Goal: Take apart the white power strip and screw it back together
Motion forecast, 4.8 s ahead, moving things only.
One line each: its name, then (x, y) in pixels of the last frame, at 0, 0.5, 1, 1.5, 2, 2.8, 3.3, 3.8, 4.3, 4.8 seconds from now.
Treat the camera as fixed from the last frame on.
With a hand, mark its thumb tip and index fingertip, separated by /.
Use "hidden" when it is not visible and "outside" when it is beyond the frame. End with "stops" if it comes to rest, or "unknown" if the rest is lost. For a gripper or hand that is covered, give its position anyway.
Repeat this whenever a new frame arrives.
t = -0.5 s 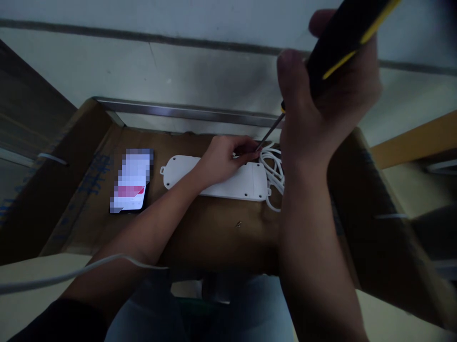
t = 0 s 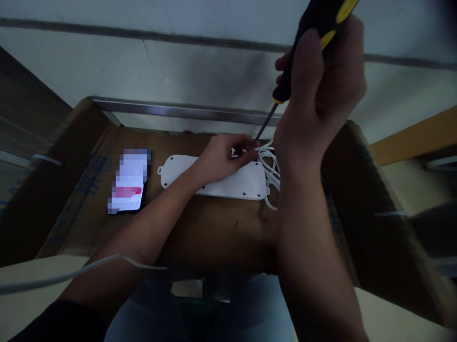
black and yellow screwdriver: (300, 59) (302, 60) (305, 60) (291, 62) (307, 50) (312, 61) (326, 56) (307, 56) (311, 67) (324, 61)
left hand: (255, 154)/(254, 153) (251, 158)/(249, 157) (247, 157)/(247, 158) (249, 155)/(251, 155) (250, 157)/(250, 157) (247, 156)/(250, 157) (244, 170)/(246, 162) (245, 159)/(247, 160) (247, 175)/(245, 162) (247, 181)/(245, 164)

